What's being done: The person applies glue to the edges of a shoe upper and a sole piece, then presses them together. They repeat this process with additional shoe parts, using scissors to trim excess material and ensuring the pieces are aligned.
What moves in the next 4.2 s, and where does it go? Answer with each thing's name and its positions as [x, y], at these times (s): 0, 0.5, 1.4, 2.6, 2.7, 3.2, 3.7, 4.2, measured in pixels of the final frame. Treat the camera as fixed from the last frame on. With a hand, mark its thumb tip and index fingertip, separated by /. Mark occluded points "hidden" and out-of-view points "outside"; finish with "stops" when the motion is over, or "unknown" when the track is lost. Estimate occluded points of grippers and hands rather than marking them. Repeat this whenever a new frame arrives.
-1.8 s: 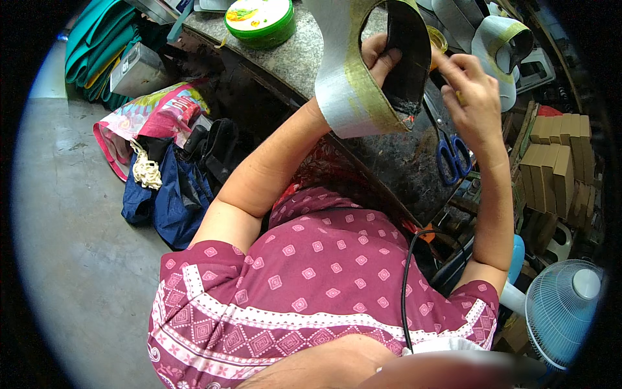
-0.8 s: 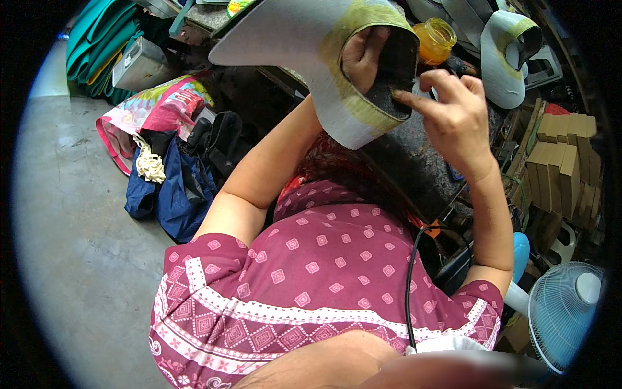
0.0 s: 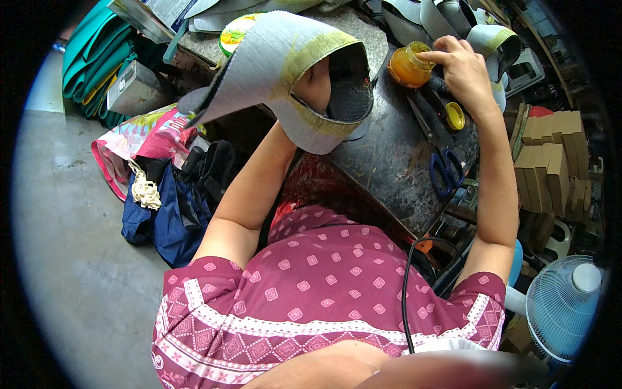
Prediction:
gray shoe upper with black lining: [296, 78] [295, 75] [399, 124] [343, 124] [346, 124] [348, 121] [349, 124] [345, 119]
left hand: [331, 47]/[338, 42] [335, 43]/[335, 35] [370, 70]/[356, 41] [354, 94]/[369, 93] [356, 95]/[371, 94] [359, 95]/[373, 92] [372, 74]/[373, 57] [375, 59]/[374, 44]
right hand: [448, 61]/[424, 51] [463, 66]/[439, 53] [443, 90]/[478, 39] [406, 115]/[382, 84] [413, 102]/[392, 64] [411, 123]/[378, 100] [416, 110]/[395, 83] [409, 123]/[374, 106]

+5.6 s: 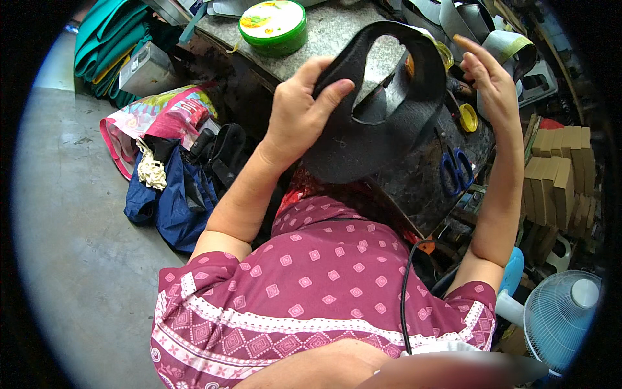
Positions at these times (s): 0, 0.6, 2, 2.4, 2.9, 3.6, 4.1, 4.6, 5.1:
gray shoe upper with black lining: [381, 112] [375, 114] [382, 125] [376, 129] [374, 138] [385, 108] [369, 94] [380, 95] [384, 97]
left hand: [350, 85]/[343, 68] [334, 64]/[348, 57] [366, 54]/[381, 53] [372, 57]/[388, 57] [401, 67]/[412, 67] [336, 69]/[348, 67] [347, 67]/[356, 59] [361, 70]/[370, 59] [373, 73]/[378, 61]
right hand: [465, 62]/[456, 43] [476, 60]/[456, 45] [403, 180]/[390, 105] [407, 187]/[389, 106] [435, 149]/[432, 93] [457, 105]/[478, 60] [460, 64]/[439, 56] [495, 68]/[480, 54] [436, 137]/[412, 77]

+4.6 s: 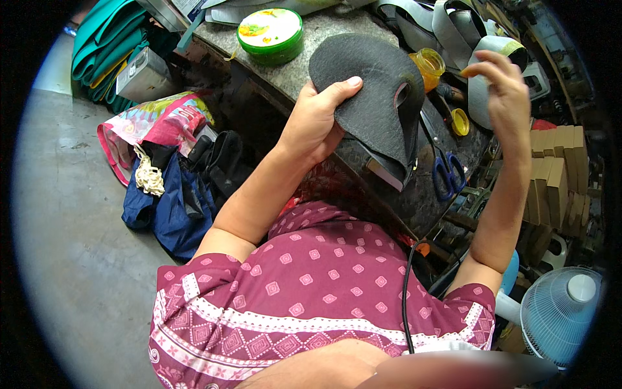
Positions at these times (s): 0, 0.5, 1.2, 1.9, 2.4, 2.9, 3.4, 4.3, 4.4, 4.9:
gray shoe upper with black lining: [374, 102] [378, 104] [381, 107] [378, 107] [375, 104] [377, 101] [380, 103] [418, 85] [416, 83] [336, 100]
left hand: [356, 79]/[364, 68] [368, 81]/[372, 70] [372, 82]/[376, 71] [367, 79]/[370, 68] [360, 74]/[366, 64] [362, 76]/[366, 64] [374, 76]/[380, 67] [371, 119]/[359, 90] [368, 115]/[357, 88] [301, 70]/[309, 60]
right hand: [486, 74]/[470, 60] [428, 142]/[405, 84] [437, 148]/[406, 88] [449, 170]/[397, 107] [449, 165]/[405, 101] [407, 161]/[392, 99] [409, 174]/[385, 101] [475, 75]/[484, 55] [472, 73]/[480, 55] [473, 56]/[464, 44]

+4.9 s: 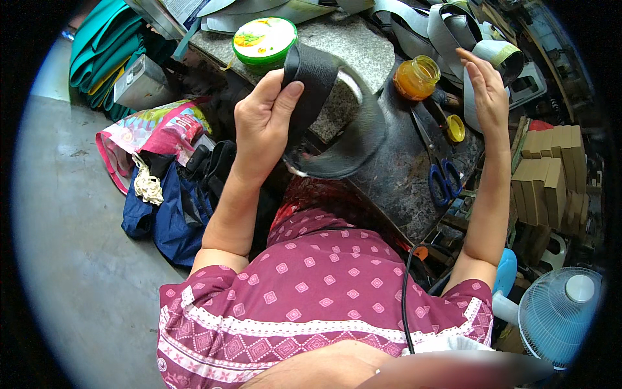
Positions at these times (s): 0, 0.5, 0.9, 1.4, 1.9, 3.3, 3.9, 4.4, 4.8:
gray shoe upper with black lining: [332, 112] [353, 142] [371, 148] [382, 143] [379, 136] [360, 127] [360, 129] [383, 125] [402, 101]
left hand: [298, 83]/[306, 72] [334, 103]/[345, 88] [358, 102]/[371, 87] [372, 104]/[386, 89] [368, 94]/[383, 82] [347, 93]/[350, 69] [336, 105]/[339, 82] [328, 78]/[331, 66] [334, 72]/[338, 61]
right hand: [468, 64]/[459, 51] [449, 59]/[443, 55] [545, 152]/[500, 62] [436, 150]/[403, 91] [424, 190]/[390, 130] [432, 85]/[435, 66] [443, 77]/[445, 51] [428, 83]/[442, 26] [498, 86]/[513, 62]

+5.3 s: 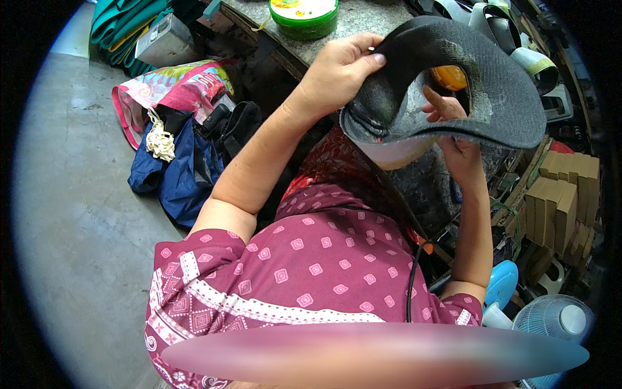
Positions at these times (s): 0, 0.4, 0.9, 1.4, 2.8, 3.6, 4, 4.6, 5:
gray shoe upper with black lining: [442, 88] [437, 102] [462, 109] [480, 123] [525, 119] [542, 103] stops
left hand: [384, 59]/[396, 51] [393, 63]/[403, 54] [400, 59]/[409, 54] [410, 53]/[425, 50] [510, 101]/[534, 96] [401, 89]/[413, 79] outside outside outside
right hand: [434, 128]/[424, 93] [415, 149]/[405, 103] [416, 152]/[404, 123] [414, 149]/[414, 122] [523, 150]/[549, 154] [484, 95]/[488, 76] [463, 57]/[467, 66] [523, 86]/[504, 59] [509, 100]/[498, 74]

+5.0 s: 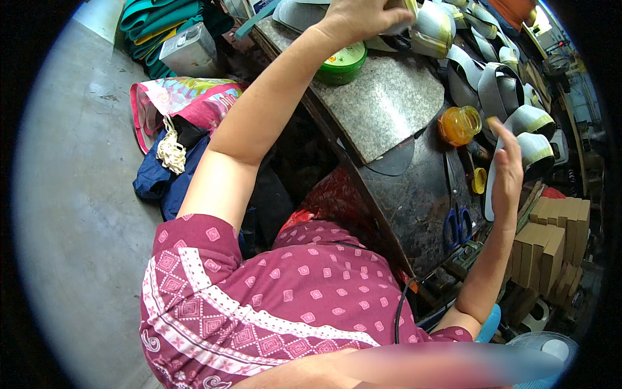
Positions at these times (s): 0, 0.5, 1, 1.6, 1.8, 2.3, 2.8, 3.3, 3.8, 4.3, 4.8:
gray shoe upper with black lining: [397, 19] [384, 17] [456, 21] [401, 115] [408, 135] [403, 138] [396, 132] [399, 140] [291, 100] [329, 112] [359, 152]
left hand: [402, 10]/outside outside [430, 45]/[450, 28] [379, 163]/[361, 120] [391, 209]/[386, 173] [403, 185]/[408, 158] [386, 135]/[388, 116] [392, 159]/[415, 159] [372, 83]/[371, 75] [397, 113]/[396, 108] [400, 113]/[403, 101]
right hand: [504, 152]/[497, 127] [491, 146]/[493, 119] [508, 147]/[521, 113] [432, 169]/[474, 123] [427, 172]/[466, 128] [426, 150]/[451, 109] [410, 180]/[445, 126] [424, 166]/[464, 108] [447, 146]/[444, 118] [422, 158]/[408, 140] [422, 178]/[407, 161]

